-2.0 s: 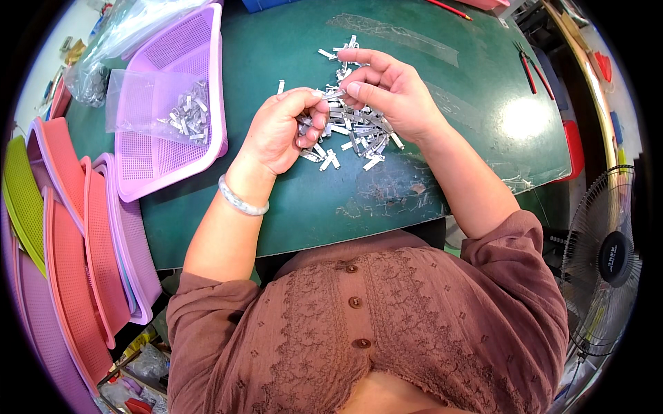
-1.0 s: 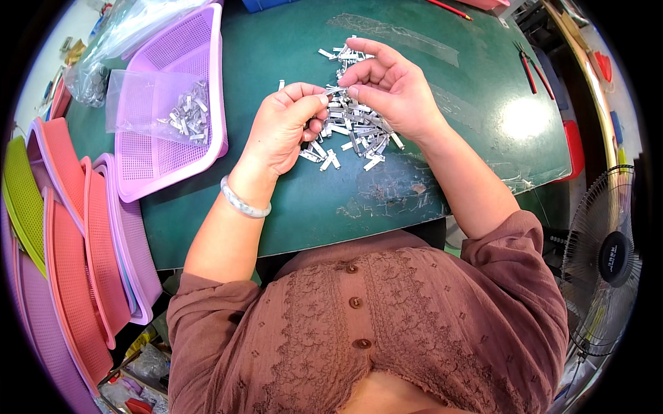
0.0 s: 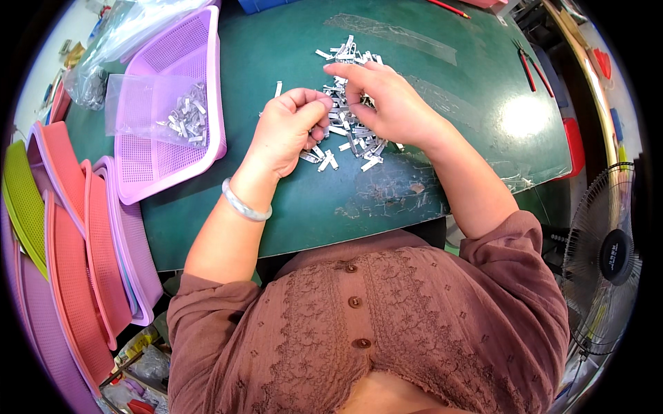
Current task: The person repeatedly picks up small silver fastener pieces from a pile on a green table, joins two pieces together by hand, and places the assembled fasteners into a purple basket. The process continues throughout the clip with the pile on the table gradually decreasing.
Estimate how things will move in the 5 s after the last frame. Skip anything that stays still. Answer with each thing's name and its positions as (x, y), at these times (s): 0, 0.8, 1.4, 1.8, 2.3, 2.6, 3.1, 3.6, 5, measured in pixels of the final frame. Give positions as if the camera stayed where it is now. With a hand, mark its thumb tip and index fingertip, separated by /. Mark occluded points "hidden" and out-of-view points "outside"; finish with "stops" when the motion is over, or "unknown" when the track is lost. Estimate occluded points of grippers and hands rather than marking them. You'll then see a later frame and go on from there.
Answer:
bunch of silver fasteners: (314, 131) hidden hidden (294, 108) (300, 107) (302, 118) (307, 121) (307, 123) (301, 110)
small silver fastener: hidden hidden hidden hidden hidden hidden (332, 97) (334, 91) (318, 87)
left hand: (329, 102)/(331, 105) (321, 92)/(327, 97) (323, 96)/(328, 93) (323, 97)/(325, 86) (295, 86)/(304, 82) (307, 91)/(315, 91) (316, 90)/(324, 91) (318, 90)/(325, 89) (302, 88)/(312, 82)
right hand: (358, 102)/(332, 72) (353, 83)/(343, 51) (350, 89)/(342, 53) (352, 89)/(344, 48) (356, 102)/(333, 75) (357, 103)/(331, 79) (351, 91)/(337, 55) (351, 86)/(341, 59) (352, 95)/(339, 62)

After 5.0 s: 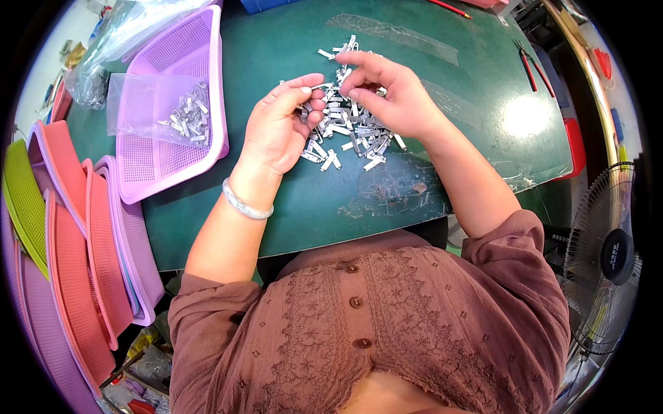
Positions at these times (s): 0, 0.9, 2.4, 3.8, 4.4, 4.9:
bunch of silver fasteners: (304, 110) (321, 136) (310, 126) (301, 108) (310, 129) (312, 127)
left hand: (305, 87)/(315, 82) (339, 108)/(342, 115) (320, 96)/(330, 105) (295, 87)/(301, 88) (323, 100)/(331, 100) (323, 89)/(335, 95)

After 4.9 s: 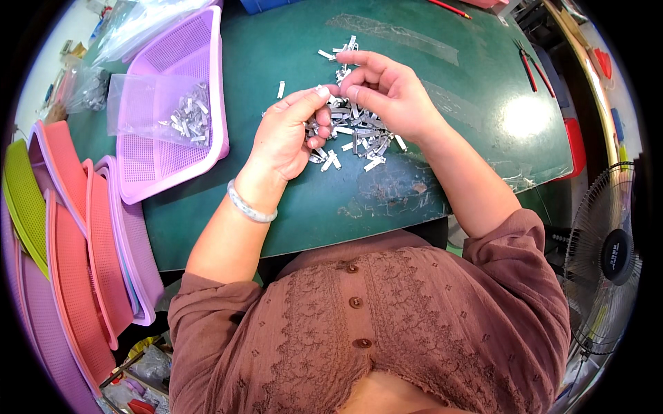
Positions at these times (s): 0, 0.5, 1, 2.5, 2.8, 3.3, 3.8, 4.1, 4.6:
bunch of silver fasteners: (312, 127) (309, 123) (309, 123) (302, 108) (295, 104) (306, 120) (316, 130) stops
small silver fastener: (336, 97) (333, 94) (336, 92) (324, 87) (299, 103) (308, 120) (317, 130) stops
left hand: (324, 89)/(335, 96) (320, 90)/(329, 88) (319, 89)/(327, 93) (300, 88)/(307, 83) (290, 88)/(299, 83) (316, 95)/(324, 92) (330, 97)/(339, 104) (331, 98)/(335, 104) (334, 101)/(335, 105)
right hand: (347, 92)/(338, 62) (348, 95)/(338, 63) (354, 87)/(339, 63) (351, 93)/(341, 59) (362, 105)/(339, 76) (358, 95)/(341, 58) (358, 88)/(345, 45) (354, 88)/(341, 52) (348, 105)/(335, 64)

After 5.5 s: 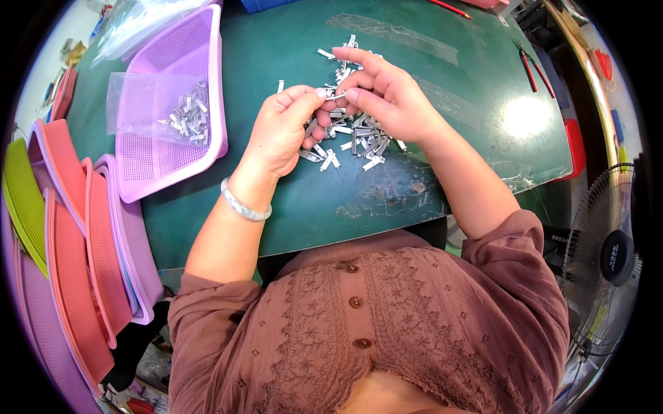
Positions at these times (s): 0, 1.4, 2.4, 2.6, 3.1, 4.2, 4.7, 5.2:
left hand: (321, 91)/(330, 104) (325, 98)/(327, 93) (315, 91)/(320, 91) (314, 91)/(319, 90) (313, 92)/(318, 90) (320, 92)/(328, 102) (321, 92)/(327, 102) (323, 96)/(328, 94)
right hand: (351, 95)/(335, 57) (353, 88)/(345, 47) (352, 91)/(335, 64) (350, 92)/(332, 64) (354, 86)/(342, 53) (352, 88)/(343, 59) (352, 88)/(344, 55) (353, 91)/(344, 49)

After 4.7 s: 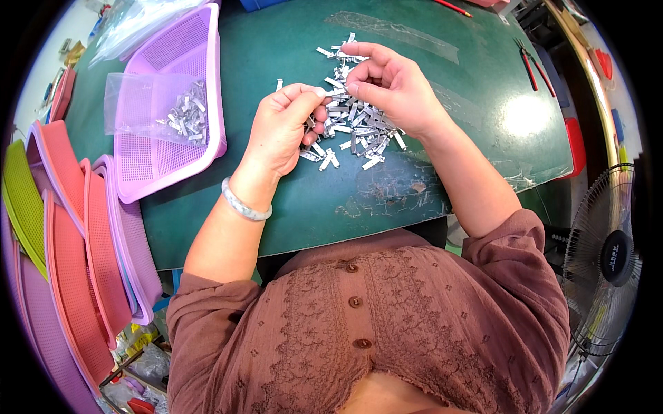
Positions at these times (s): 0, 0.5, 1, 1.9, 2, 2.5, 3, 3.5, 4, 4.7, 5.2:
bunch of silver fasteners: (310, 123) (308, 122) (301, 112) (310, 121) (316, 130) (306, 123) (307, 124) (308, 125) (309, 125) (306, 121) (298, 102)
small silver fastener: (334, 93) (335, 90) (318, 84) hidden hidden hidden hidden hidden hidden hidden hidden
left hand: (320, 90)/(326, 101) (322, 95)/(327, 93) (305, 89)/(312, 86) (326, 87)/(331, 87) (329, 96)/(333, 97) (322, 90)/(323, 97) (321, 90)/(323, 98) (321, 90)/(325, 99) (321, 89)/(325, 98) (317, 91)/(321, 92) (320, 91)/(323, 83)

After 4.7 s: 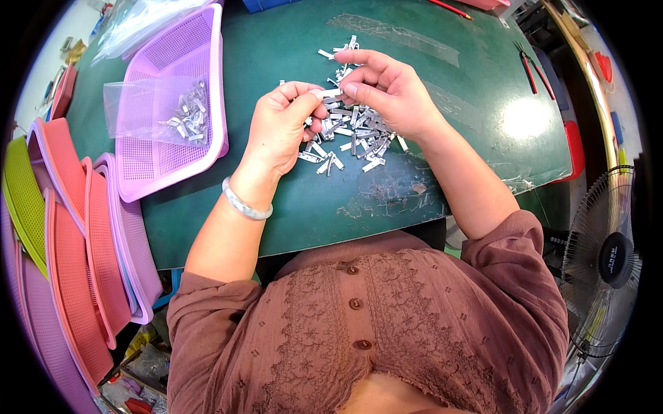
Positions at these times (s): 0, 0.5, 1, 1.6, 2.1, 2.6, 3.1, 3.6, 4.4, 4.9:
bunch of silver fasteners: (308, 122) (300, 103) (293, 110) (298, 117) (308, 124) (303, 121) (306, 125) stops
left hand: (318, 93)/(322, 93) (322, 93)/(324, 84) (292, 84)/(300, 79) (310, 89)/(316, 87) (320, 90)/(322, 95) (313, 88)/(312, 97) (318, 92)/(320, 103) (318, 91)/(321, 104) (322, 94)/(322, 103) (325, 95)/(323, 94)
right hand: (348, 89)/(338, 59) (349, 90)/(342, 55) (350, 113)/(325, 85) (345, 117)/(325, 77) (347, 103)/(333, 63) (345, 104)/(336, 58) (350, 96)/(338, 58) (352, 96)/(339, 57) (353, 95)/(339, 59) (351, 91)/(341, 54)

